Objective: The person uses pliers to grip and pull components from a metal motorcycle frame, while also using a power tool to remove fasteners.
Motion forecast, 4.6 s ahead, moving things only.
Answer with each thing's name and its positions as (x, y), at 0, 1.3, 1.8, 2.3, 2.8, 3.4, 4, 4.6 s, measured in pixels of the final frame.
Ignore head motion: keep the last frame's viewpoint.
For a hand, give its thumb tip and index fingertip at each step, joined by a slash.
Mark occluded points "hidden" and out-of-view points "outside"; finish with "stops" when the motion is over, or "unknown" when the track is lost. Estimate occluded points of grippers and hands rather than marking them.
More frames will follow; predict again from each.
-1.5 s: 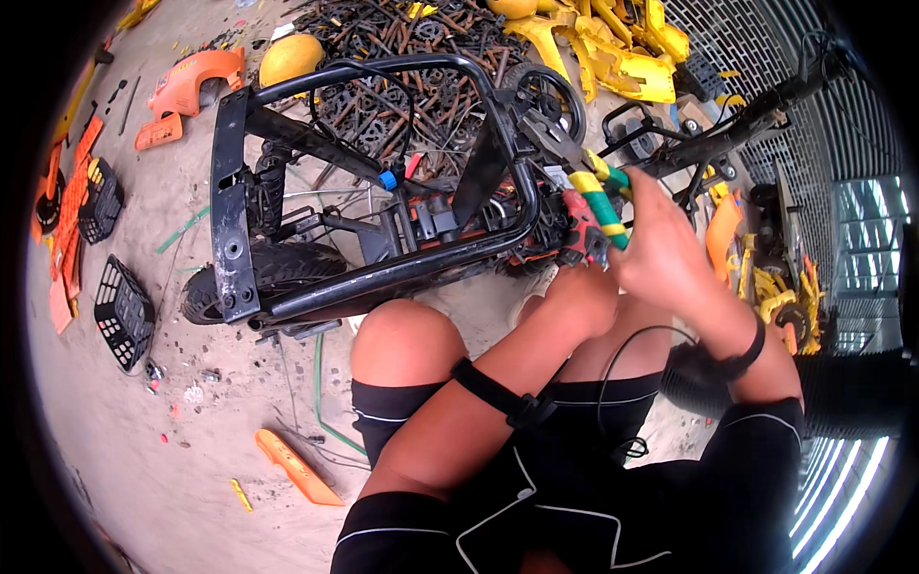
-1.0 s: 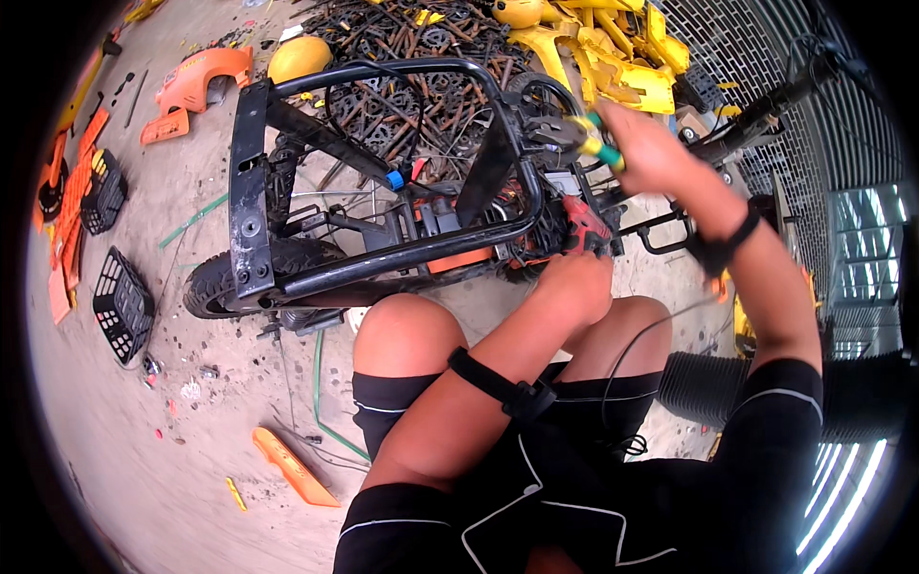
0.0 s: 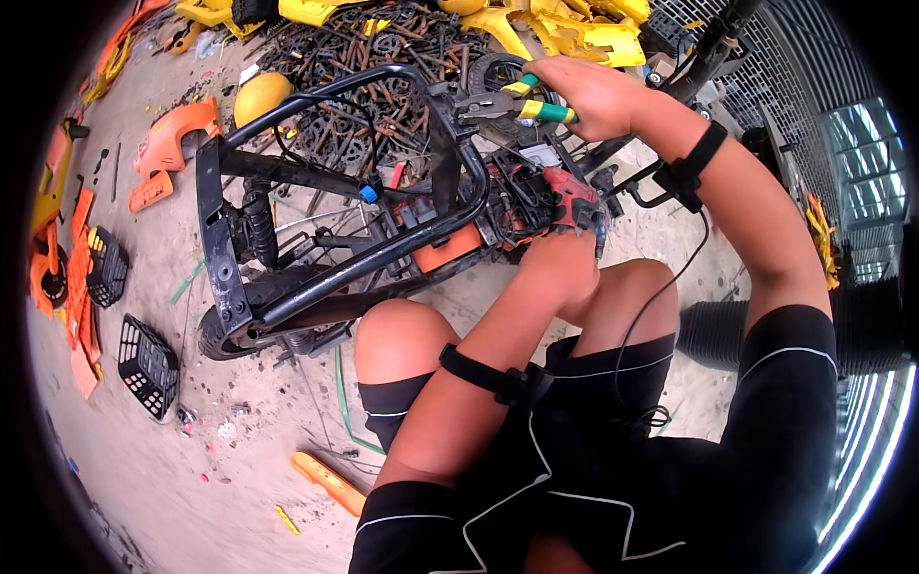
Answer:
green and yellow handled pliers: (520, 103) (525, 140) (533, 143) (527, 141) (531, 144) (534, 115) (524, 115) (509, 111)
left hand: (590, 267)/(581, 251) (593, 262)/(585, 246) (598, 263)/(588, 250) (594, 262)/(589, 247) (597, 262)/(594, 249) (586, 271)/(577, 253) (574, 264)/(564, 245) (573, 257)/(563, 239)
right hand: (569, 111)/(533, 69) (580, 187)/(567, 128) (581, 198)/(569, 136) (591, 201)/(570, 132) (573, 203)/(570, 137) (576, 142)/(545, 90) (569, 153)/(542, 96) (556, 134)/(524, 84)

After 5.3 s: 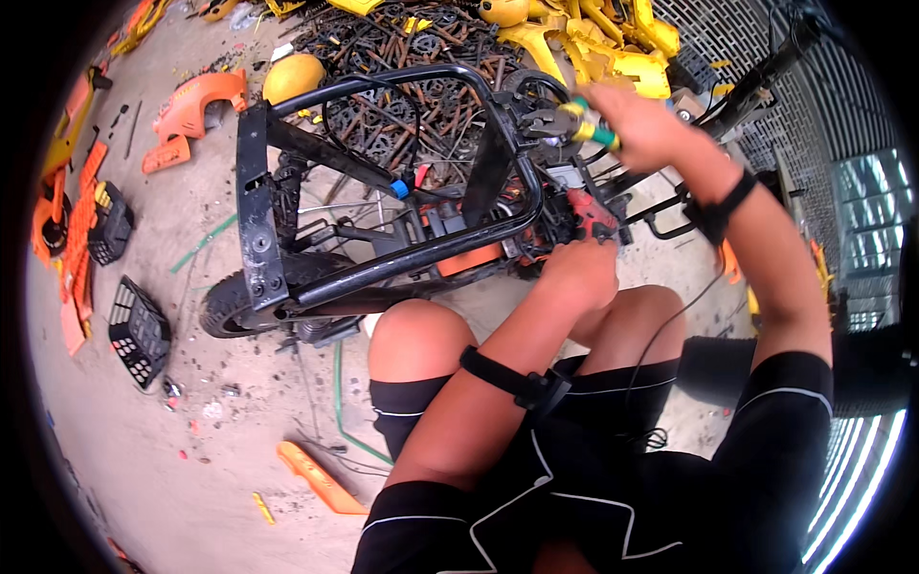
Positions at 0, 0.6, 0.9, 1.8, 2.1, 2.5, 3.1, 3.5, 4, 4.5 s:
green and yellow handled pliers: (577, 122) (553, 94) (564, 112) (540, 84) (586, 166) (568, 103) (593, 168) (557, 97) (588, 174) (545, 90)
left hand: (606, 276)/(600, 258) (605, 285)/(598, 266) (605, 283)/(599, 264) (607, 285)/(600, 270) (609, 285)/(602, 270) (610, 292)/(603, 277) (610, 293)/(603, 276) (609, 296)/(602, 282) stops
right hand: (606, 143)/(577, 92) (582, 84)/(525, 54) (593, 117)/(557, 77) (557, 59)/(506, 42) (618, 214)/(617, 152) (599, 95)/(552, 60) (631, 214)/(629, 159) (580, 88)/(535, 53) (628, 223)/(623, 160) (558, 75)/(515, 43)

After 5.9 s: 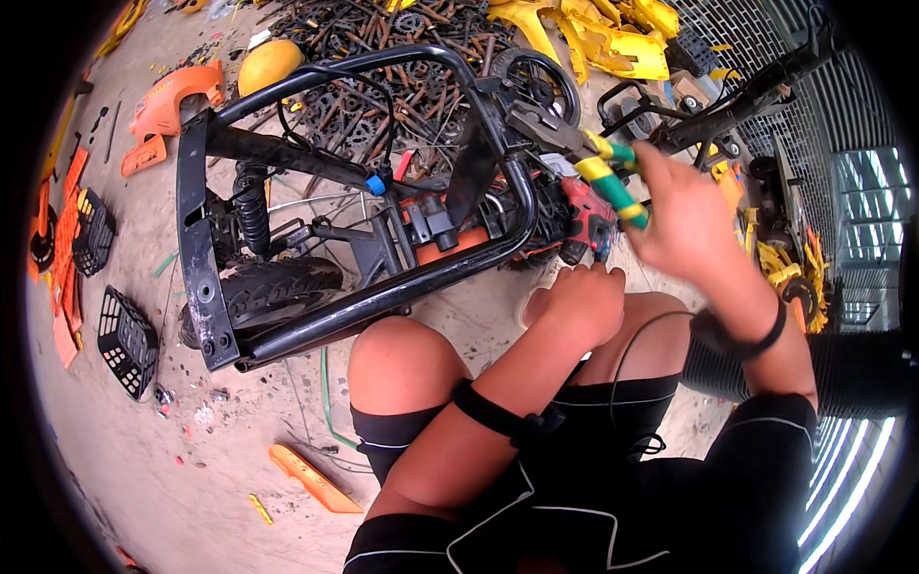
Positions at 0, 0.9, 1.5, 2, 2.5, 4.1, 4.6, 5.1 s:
green and yellow handled pliers: (595, 159) (591, 162) (557, 77) (592, 166) (550, 69) (589, 106) (585, 113) (570, 89)
right hand: (637, 211)/(636, 142) (615, 204)/(618, 150) (587, 64)/(528, 32) (637, 236)/(644, 172) (565, 44)/(511, 17) (636, 116)/(602, 63) (625, 128)/(590, 76) (611, 85)/(560, 40)

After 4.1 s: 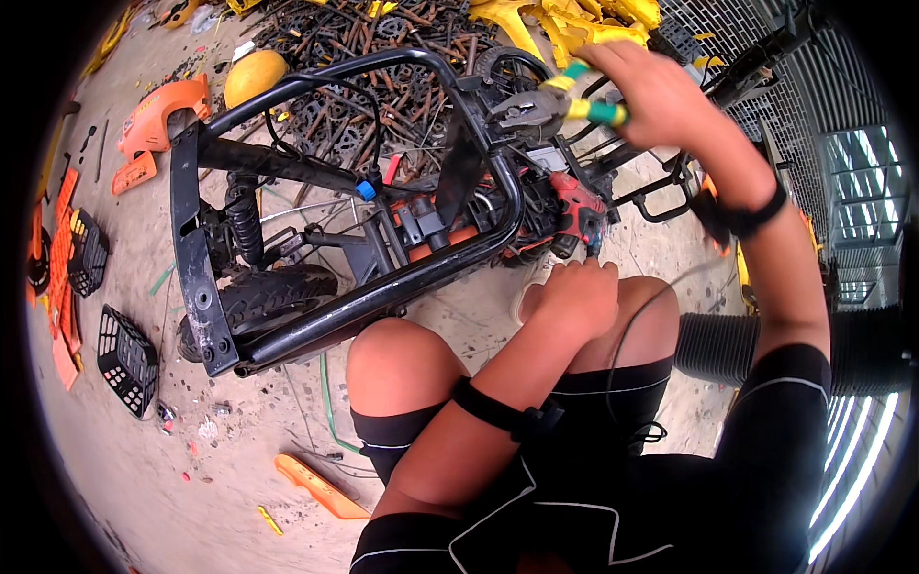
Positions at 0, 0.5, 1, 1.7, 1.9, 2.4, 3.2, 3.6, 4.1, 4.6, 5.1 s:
green and yellow handled pliers: (567, 99) (564, 106) (548, 84) (570, 136) (538, 82) (569, 153) (573, 115) (574, 126) (558, 101) (567, 104) (572, 124)
right hand: (614, 105)/(578, 56) (604, 118)/(567, 69) (588, 77)/(536, 36) (615, 170)/(609, 118) (568, 71)/(521, 34) (602, 196)/(605, 142) (621, 130)/(593, 78) (622, 156)/(595, 99) (607, 106)/(553, 50) (614, 111)/(577, 59) (625, 149)/(606, 91)

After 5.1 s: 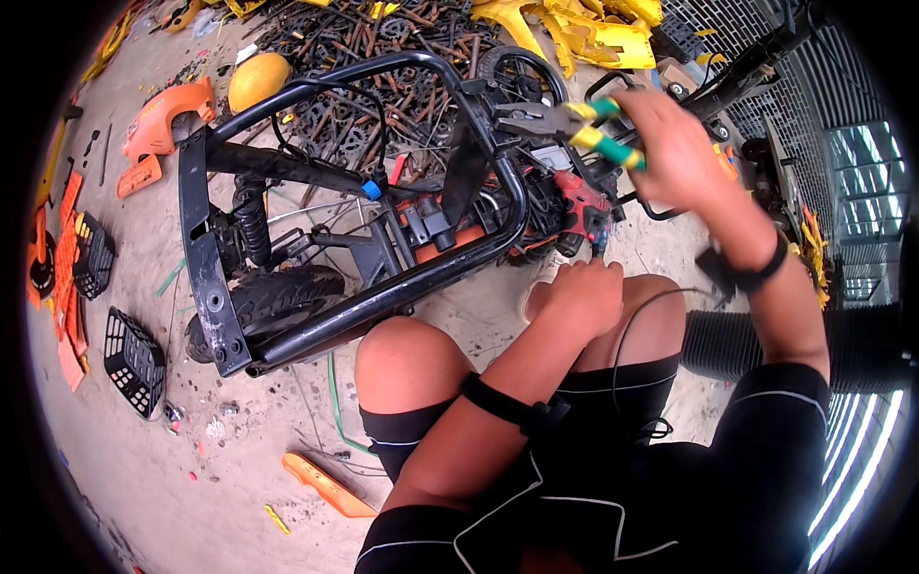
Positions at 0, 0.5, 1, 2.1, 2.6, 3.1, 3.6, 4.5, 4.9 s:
green and yellow handled pliers: (580, 126) (560, 90) (580, 164) (576, 167) (525, 71) (579, 160) (530, 82) (530, 77) (570, 165)
right hand: (633, 151)/(614, 94) (604, 86)/(559, 42) (620, 210)/(627, 151) (617, 240)/(624, 172) (558, 60)/(499, 22) (627, 218)/(638, 178) (571, 72)/(520, 38) (565, 64)/(515, 32) (615, 233)/(631, 187)

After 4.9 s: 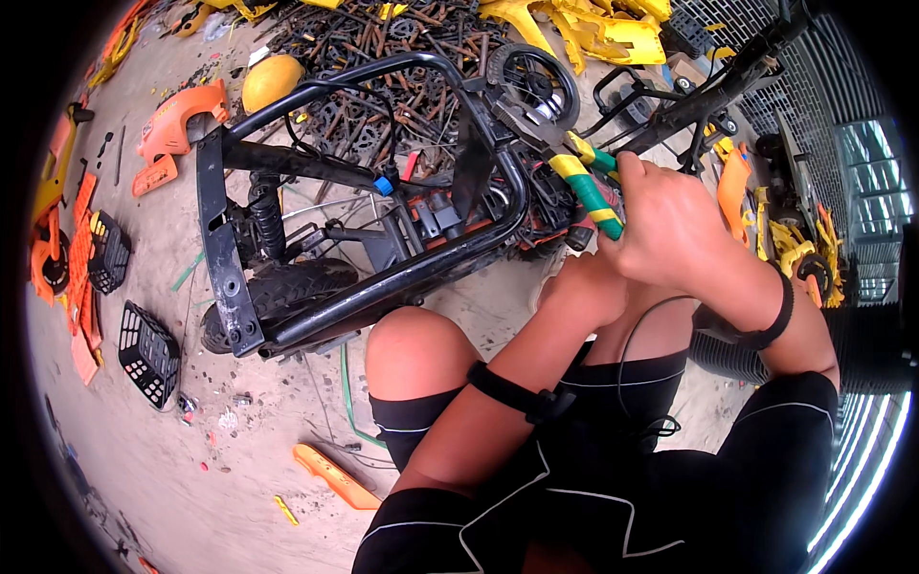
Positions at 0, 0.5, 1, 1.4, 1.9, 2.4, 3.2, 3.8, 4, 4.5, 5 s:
green and yellow handled pliers: (572, 158) (523, 71) (576, 156) (520, 61) (572, 150) (608, 125) (610, 171) (566, 184) (562, 183) (582, 186) (612, 164)
left hand: (612, 284)/(610, 270) (614, 286)/(606, 272) (612, 281)/(605, 268) (614, 283)/(606, 269) (612, 284)/(606, 266) (593, 281)/(586, 265) (608, 292)/(596, 263) (575, 280)/(571, 242) (561, 283)/(558, 245) (550, 284)/(548, 247) (550, 280)/(554, 247)
right hand: (617, 224)/(632, 178) (558, 57)/(501, 28) (616, 218)/(627, 166) (546, 49)/(482, 18) (628, 211)/(611, 135) (617, 169)/(584, 151) (639, 222)/(585, 193) (571, 239)/(541, 234) (579, 250)/(549, 246) (585, 234)/(556, 243) (615, 189)/(591, 195)

